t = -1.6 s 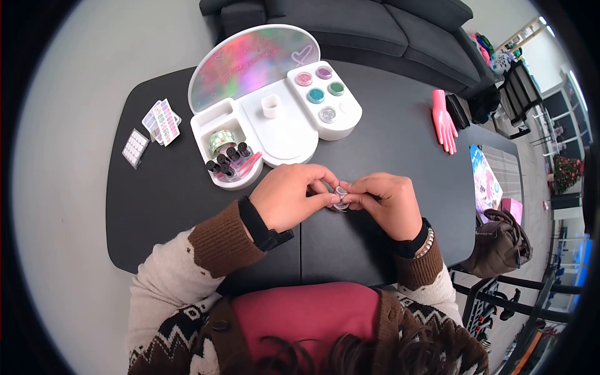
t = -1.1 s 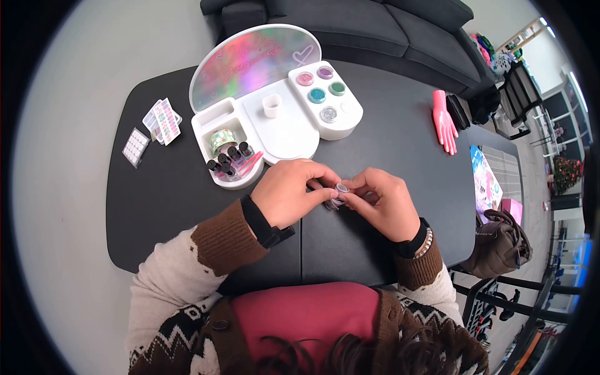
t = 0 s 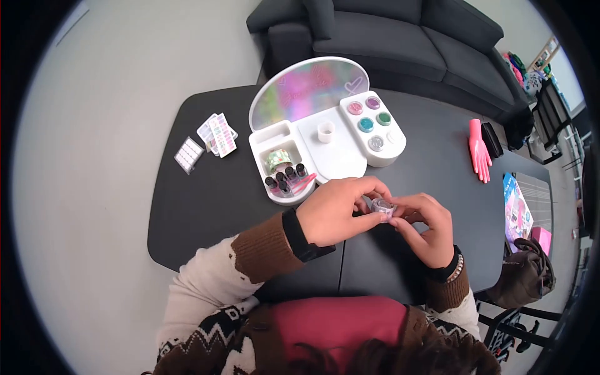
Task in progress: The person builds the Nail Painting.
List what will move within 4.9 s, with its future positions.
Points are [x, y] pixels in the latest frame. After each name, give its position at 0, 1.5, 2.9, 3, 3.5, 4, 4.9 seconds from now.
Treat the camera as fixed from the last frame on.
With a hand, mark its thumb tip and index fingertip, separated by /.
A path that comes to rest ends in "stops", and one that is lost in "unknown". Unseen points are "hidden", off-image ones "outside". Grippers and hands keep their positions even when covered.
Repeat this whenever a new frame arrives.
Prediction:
stack of small clear jars: [382, 208] [283, 160] [311, 152] stops
white nail studio organizer with holographic lid: [327, 137] [327, 137] [350, 149] stops
clear plastic nail tip box: [212, 135] [212, 135] [212, 135] [212, 135] [212, 135] [214, 133] [262, 103]
left hand: [379, 217]/[383, 197] [271, 168]/[270, 157] [266, 138]/[275, 135] [264, 139]/[276, 135] [192, 139]/[181, 127] [219, 137]/[207, 117] [249, 96]/[248, 80]
right hand: [391, 222]/[392, 201] [293, 159]/[283, 148] [420, 175]/[417, 164] [423, 177]/[419, 165] [432, 173]/[432, 157] [432, 174]/[432, 158] [425, 179]/[424, 161]

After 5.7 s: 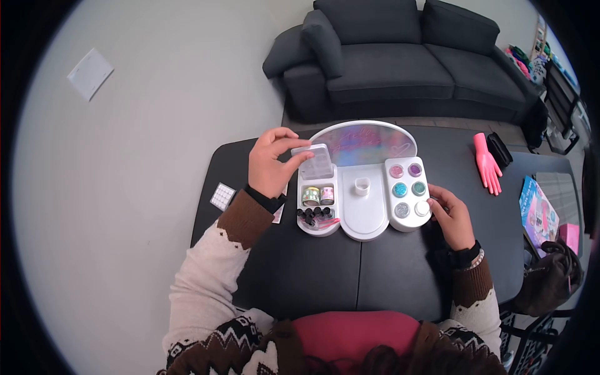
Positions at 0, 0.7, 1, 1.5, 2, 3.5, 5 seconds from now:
square sheet of nail gems: [222, 197] [231, 200] [259, 181] [317, 169] [315, 172] [315, 172] hidden
colorful nail sticker sheet: [279, 212] [279, 212] [279, 212] [279, 212] [279, 212] [281, 200] hidden
left hand: [303, 149]/[304, 137] [230, 198]/[220, 183] [249, 179]/[248, 170] [309, 167]/[315, 157] [261, 194]/[259, 179] [279, 181]/[274, 172] [304, 163]/[296, 152]
right hand: [430, 199]/[426, 186] [432, 201]/[428, 187] [432, 201]/[426, 189] [432, 202]/[428, 188] [432, 212]/[429, 190] [426, 221]/[430, 192] [451, 196]/[455, 174]

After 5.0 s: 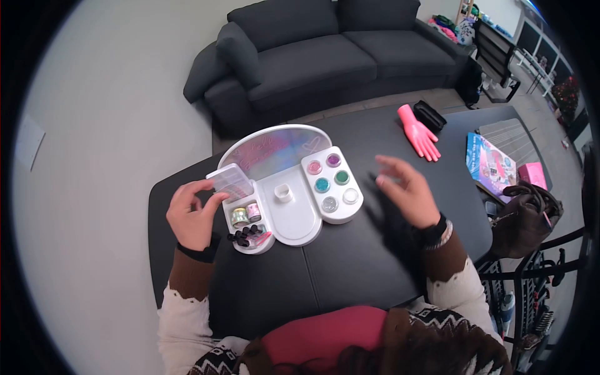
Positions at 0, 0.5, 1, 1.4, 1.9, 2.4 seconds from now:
pink practice hand: [418, 133] [413, 129] [334, 180] [289, 184] [277, 191] [282, 186]
left hand: [218, 189]/[209, 180] [198, 196]/[214, 189] [202, 210]/[218, 204] [207, 212]/[221, 207] [207, 212]/[221, 209] [202, 219]/[224, 202]
right hand: [380, 180]/[379, 156] [408, 149]/[417, 117] [340, 189]/[332, 152] [294, 213]/[295, 168] [282, 218]/[283, 176] [283, 211]/[293, 169]

